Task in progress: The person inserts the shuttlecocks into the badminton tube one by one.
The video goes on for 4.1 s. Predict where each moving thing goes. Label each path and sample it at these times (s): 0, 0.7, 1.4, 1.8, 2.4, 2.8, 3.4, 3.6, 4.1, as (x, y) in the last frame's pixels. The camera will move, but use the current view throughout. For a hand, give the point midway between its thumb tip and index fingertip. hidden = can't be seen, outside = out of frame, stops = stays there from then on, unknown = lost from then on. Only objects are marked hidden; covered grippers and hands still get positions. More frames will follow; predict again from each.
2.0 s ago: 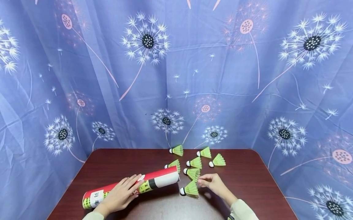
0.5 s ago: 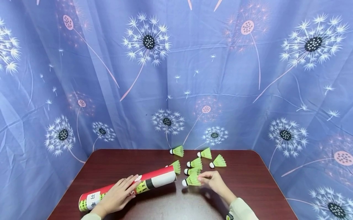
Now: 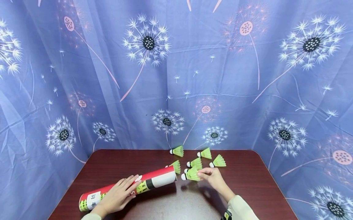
yellow-green shuttlecock: (191, 175) (185, 169) (180, 173) (180, 175) hidden hidden hidden hidden hidden
right hand: (199, 174) (192, 170) (184, 173) (183, 175) (181, 177) (193, 170) (200, 171) (197, 173) (198, 175)

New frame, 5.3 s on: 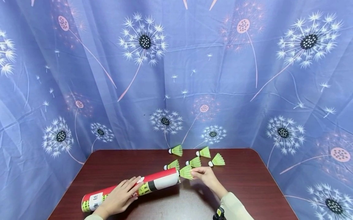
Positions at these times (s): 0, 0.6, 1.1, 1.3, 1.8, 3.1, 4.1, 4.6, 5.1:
right hand: (193, 173) (187, 175) (186, 176) (186, 176) (184, 176) (197, 162) (199, 166) stops

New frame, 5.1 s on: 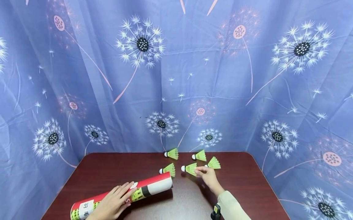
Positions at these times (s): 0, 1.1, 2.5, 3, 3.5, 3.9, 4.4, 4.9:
yellow-green shuttlecock: (190, 169) (184, 175) hidden hidden hidden hidden hidden hidden
yellow-green shuttlecock: (213, 164) (213, 164) (213, 164) (213, 164) (211, 168) (200, 166) (178, 172) (175, 173)
left hand: (135, 198) (137, 196) (137, 196) (135, 196) (135, 193) (134, 191) (137, 192) (138, 190)
right hand: (197, 171) (191, 176) (175, 181) (216, 159) (217, 167) (207, 166) (184, 173) (178, 174)

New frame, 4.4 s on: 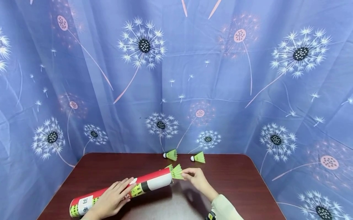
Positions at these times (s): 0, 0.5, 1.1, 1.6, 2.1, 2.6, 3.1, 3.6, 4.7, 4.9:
red badminton tube: (121, 192) (123, 190) (123, 191) (121, 191) (120, 192) (118, 191) (119, 191) (116, 193) stops
right hand: (183, 174) (177, 175) (174, 178) (174, 179) (172, 180) (174, 176) (171, 178) (175, 173) stops

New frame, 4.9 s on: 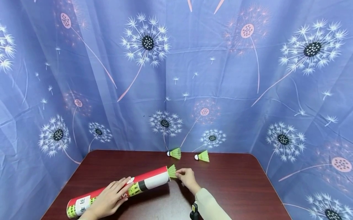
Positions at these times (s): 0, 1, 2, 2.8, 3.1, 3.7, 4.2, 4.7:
yellow-green shuttlecock: (172, 172) (180, 168) (172, 171) (171, 173) hidden hidden hidden hidden
right hand: (177, 174) (188, 169) (178, 173) (174, 176) (173, 176) (174, 175) (192, 162) (209, 157)

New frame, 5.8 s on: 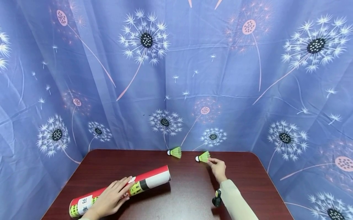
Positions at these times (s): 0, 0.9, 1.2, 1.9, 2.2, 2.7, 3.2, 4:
yellow-green shuttlecock: (204, 158) (202, 161) (199, 162) (184, 165) (178, 168) (175, 170) (174, 171) hidden
right hand: (210, 160) (210, 162) (207, 163) (194, 167) (187, 171) (180, 174) (180, 175) (176, 177)

